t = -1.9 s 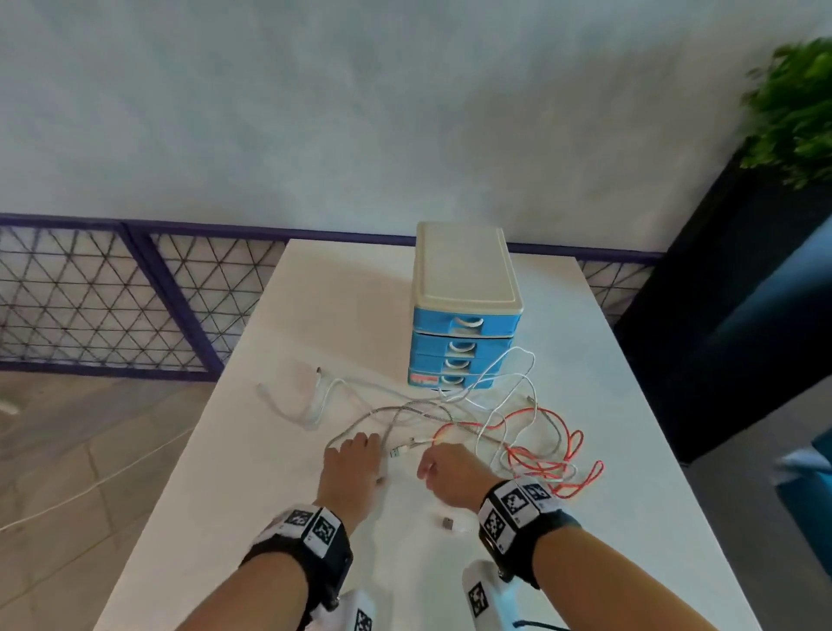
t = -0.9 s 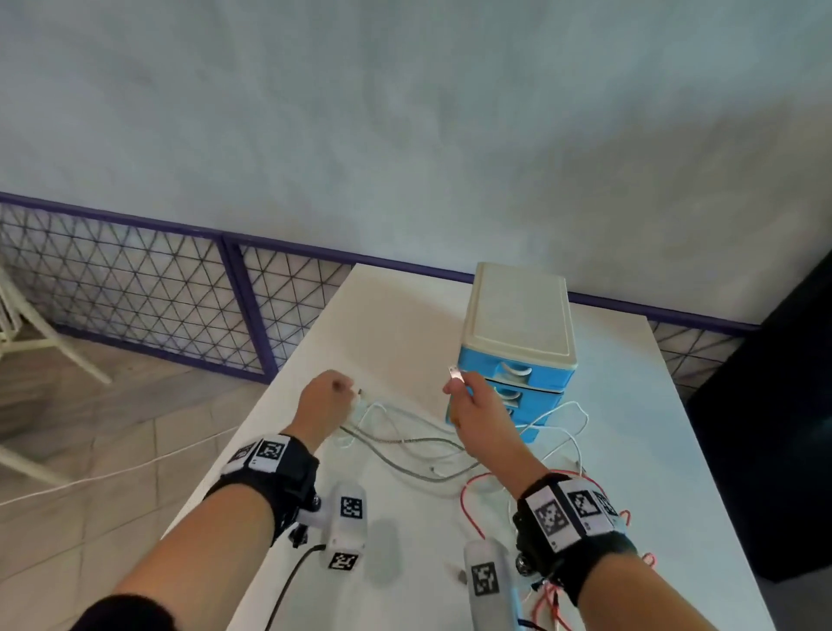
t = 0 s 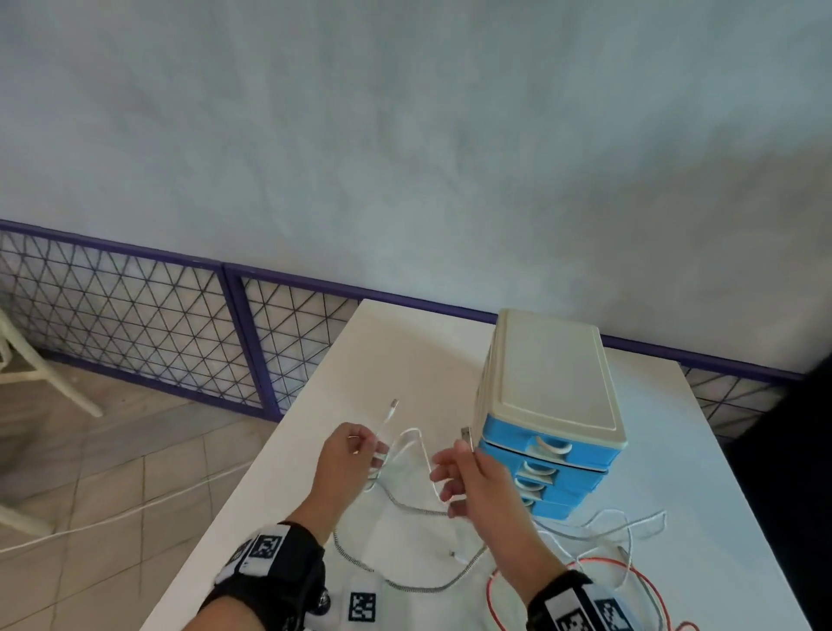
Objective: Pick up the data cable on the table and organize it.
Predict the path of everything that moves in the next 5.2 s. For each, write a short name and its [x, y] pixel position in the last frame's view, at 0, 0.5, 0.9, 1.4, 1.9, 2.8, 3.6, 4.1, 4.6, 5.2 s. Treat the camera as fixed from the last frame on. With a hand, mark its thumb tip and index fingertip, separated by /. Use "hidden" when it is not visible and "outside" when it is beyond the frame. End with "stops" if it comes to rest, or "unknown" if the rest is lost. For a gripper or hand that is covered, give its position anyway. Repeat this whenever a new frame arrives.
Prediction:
bunch of white, grey and red data cables: [422, 507] [484, 520] [525, 527] [546, 580] [555, 561] [584, 567] [612, 570] [608, 545] [606, 569] [629, 523]
left hand: [368, 441]/[371, 443] [477, 444]/[476, 442] [447, 422]/[451, 432] [528, 381]/[568, 462] [544, 435]/[548, 455] [487, 517]/[470, 525] outside [598, 542]/[603, 532] [610, 398]/[634, 369] [646, 570]/[641, 597]
right hand: [456, 440]/[433, 464] [485, 420]/[466, 439] [548, 444]/[522, 454] [539, 440]/[549, 483] [571, 435]/[544, 470] [649, 423]/[625, 455] [679, 453]/[664, 466] [618, 408]/[590, 427] [609, 421]/[614, 476] [644, 408]/[605, 412]

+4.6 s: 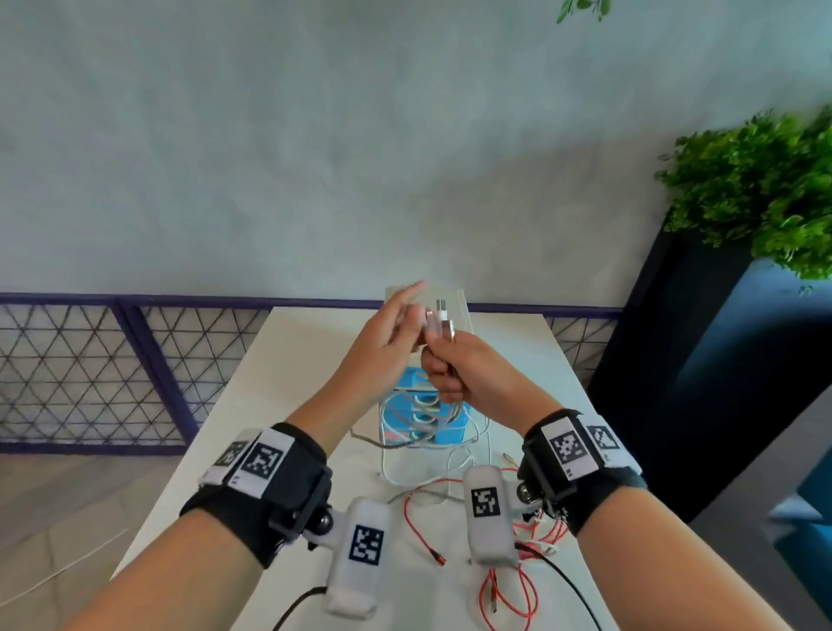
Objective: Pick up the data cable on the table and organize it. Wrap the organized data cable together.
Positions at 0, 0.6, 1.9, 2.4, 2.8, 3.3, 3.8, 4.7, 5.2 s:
bunch of white, grey and red data cables: [435, 416] [450, 388] [473, 436] [433, 405] [446, 389] [444, 416] [464, 393] [463, 410] [445, 418]
left hand: [421, 308]/[436, 289] [468, 418]/[464, 433] [422, 571]/[431, 568] [426, 338]/[424, 324] [463, 391]/[467, 414] [457, 425]/[442, 453] [460, 403]/[439, 439] [407, 365]/[404, 390] [422, 366]/[428, 384]
right hand: [427, 326]/[431, 357] [447, 314]/[423, 320] [470, 349]/[456, 366] [426, 330]/[399, 347] [440, 313]/[429, 336] [469, 313]/[460, 346] [502, 281]/[486, 310] [465, 328]/[447, 346] [430, 356]/[401, 374]

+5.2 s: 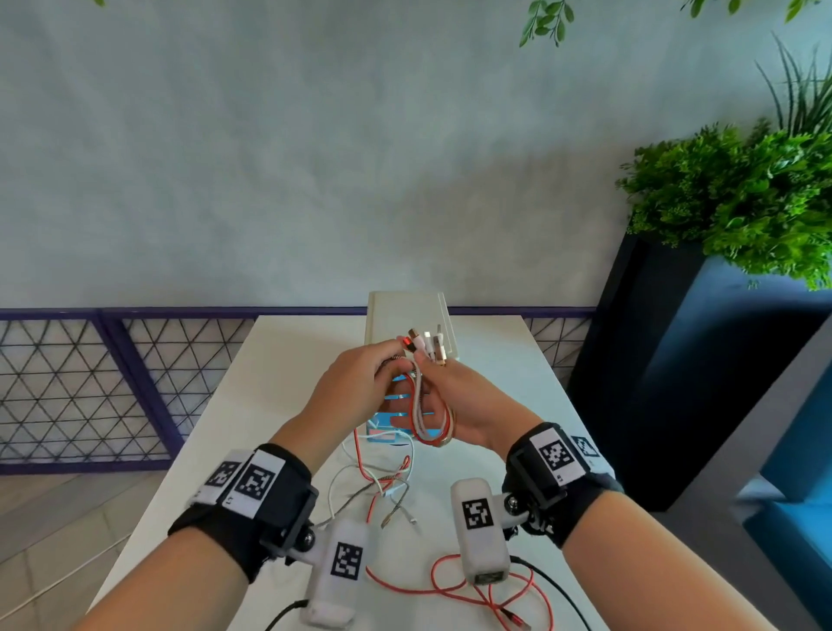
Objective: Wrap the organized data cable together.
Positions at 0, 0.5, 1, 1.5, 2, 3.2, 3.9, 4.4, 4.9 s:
bunch of white, grey and red data cables: [426, 406] [423, 400] [417, 375] [415, 374] [413, 380] [430, 387] [427, 411] [439, 401] [442, 397]
left hand: [404, 359]/[410, 375] [414, 365]/[394, 391] [388, 372]/[389, 402] [382, 358]/[369, 394] [390, 391]/[385, 415] [441, 410]/[434, 445] [423, 460]/[414, 477] [395, 410]/[396, 449] [392, 388]/[396, 402]
right hand: [411, 350]/[385, 368] [406, 394]/[399, 398] [420, 375]/[418, 388] [402, 375]/[409, 397] [429, 358]/[425, 378] [419, 331]/[420, 355] [431, 318]/[440, 344] [464, 302]/[468, 323] [418, 348]/[410, 360]

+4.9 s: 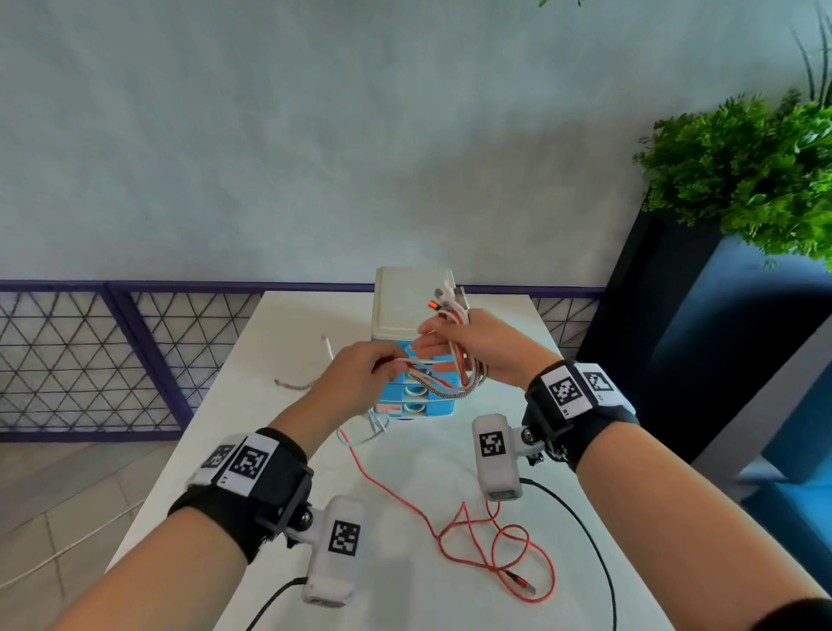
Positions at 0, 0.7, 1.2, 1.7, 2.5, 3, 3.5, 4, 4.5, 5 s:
bunch of white, grey and red data cables: [451, 371] [421, 355] [426, 330] [434, 332] [448, 325] [445, 323] [438, 312] [440, 323] [447, 322] [453, 335]
left hand: [400, 361]/[405, 375] [409, 352]/[391, 343] [342, 418]/[372, 409] [370, 415]/[360, 401] [318, 453]/[306, 475] [344, 401]/[350, 381] [397, 396]/[390, 386] [384, 400]/[368, 397] [357, 393]/[365, 397] [333, 439]/[352, 449]
right hand: [428, 322]/[419, 334] [417, 368]/[416, 364] [438, 323]/[437, 318] [456, 317]/[456, 306] [475, 302]/[472, 291] [462, 295]/[465, 285] [440, 296]/[442, 287] [452, 307]/[452, 296] [480, 301]/[470, 294] [495, 313]/[489, 309]

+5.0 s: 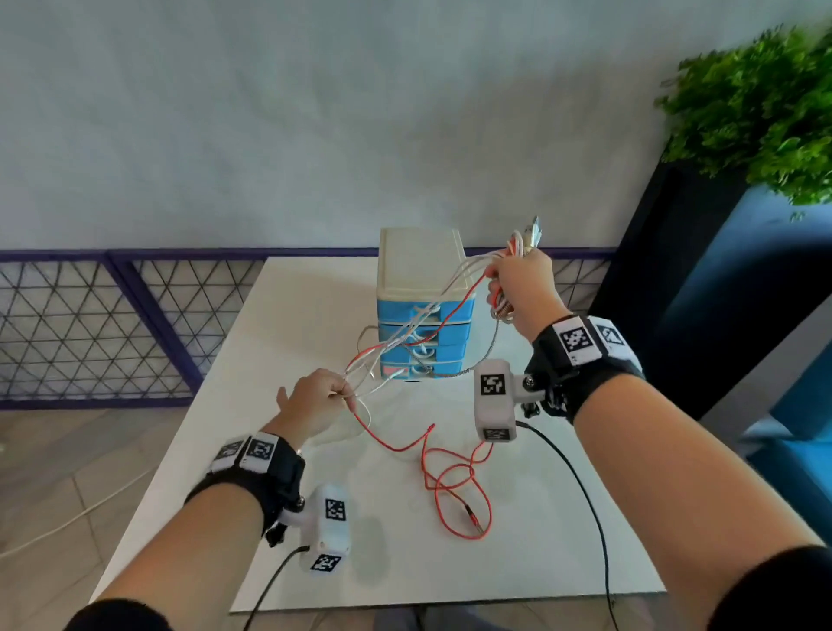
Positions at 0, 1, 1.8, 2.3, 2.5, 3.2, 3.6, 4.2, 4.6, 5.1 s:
bunch of white, grey and red data cables: [462, 293] [461, 306] [446, 316] [458, 324] [466, 322] [455, 340] [457, 335] [464, 336] [464, 344] [475, 316]
left hand: [342, 399]/[361, 408] [320, 455]/[347, 418] [407, 291]/[415, 345] [408, 324]/[400, 351] [412, 329]/[412, 365] [448, 337]/[437, 339] [455, 344]/[450, 321] [471, 360]/[460, 389] [439, 395]/[443, 396] [390, 375]/[404, 377]
right hand: [505, 269]/[499, 264] [506, 271]/[504, 261] [435, 320]/[439, 329] [445, 321]/[438, 334] [455, 316]/[448, 329] [445, 273]/[411, 331] [427, 293]/[435, 322] [457, 271]/[458, 300] [468, 262]/[476, 290] [497, 223]/[501, 251]

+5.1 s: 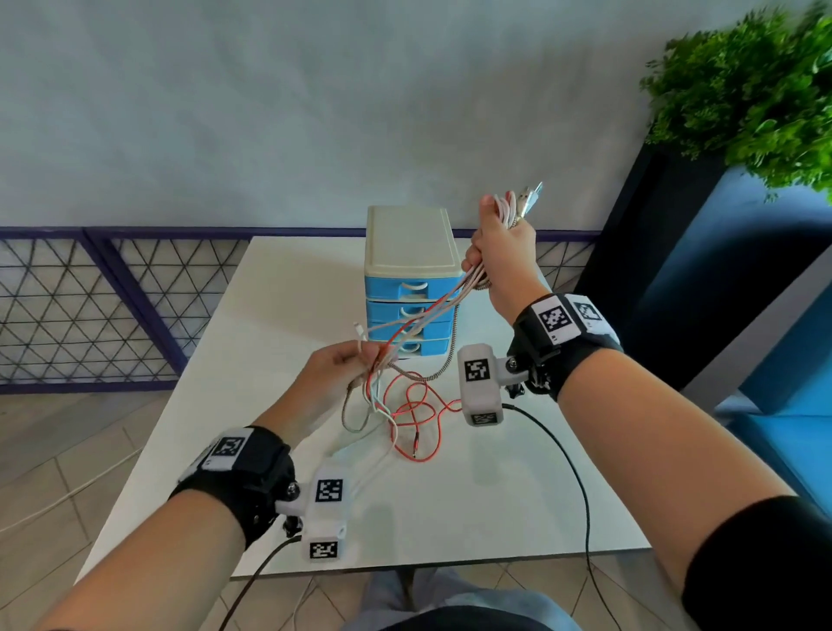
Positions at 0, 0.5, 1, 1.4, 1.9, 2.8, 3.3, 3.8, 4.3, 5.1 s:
bunch of white, grey and red data cables: [462, 289] [470, 293] [463, 295] [466, 293] [466, 292] [461, 294] [477, 293] [443, 317] stops
left hand: [378, 347]/[392, 350] [379, 353]/[386, 363] [386, 371]/[360, 397] [372, 373]/[402, 373] [358, 398]/[359, 408] [420, 320]/[415, 375] [400, 329]/[406, 347] [411, 302]/[421, 295] [421, 303]/[396, 305] [402, 324]/[393, 348]
right hand: [483, 197]/[487, 225] [493, 197]/[498, 226] [479, 204]/[484, 230] [484, 196]/[489, 222] [484, 199]/[491, 228] [478, 206]/[482, 238] [457, 238]/[463, 262] [415, 284]/[394, 306] [408, 308]/[402, 310] [420, 316]/[421, 325]

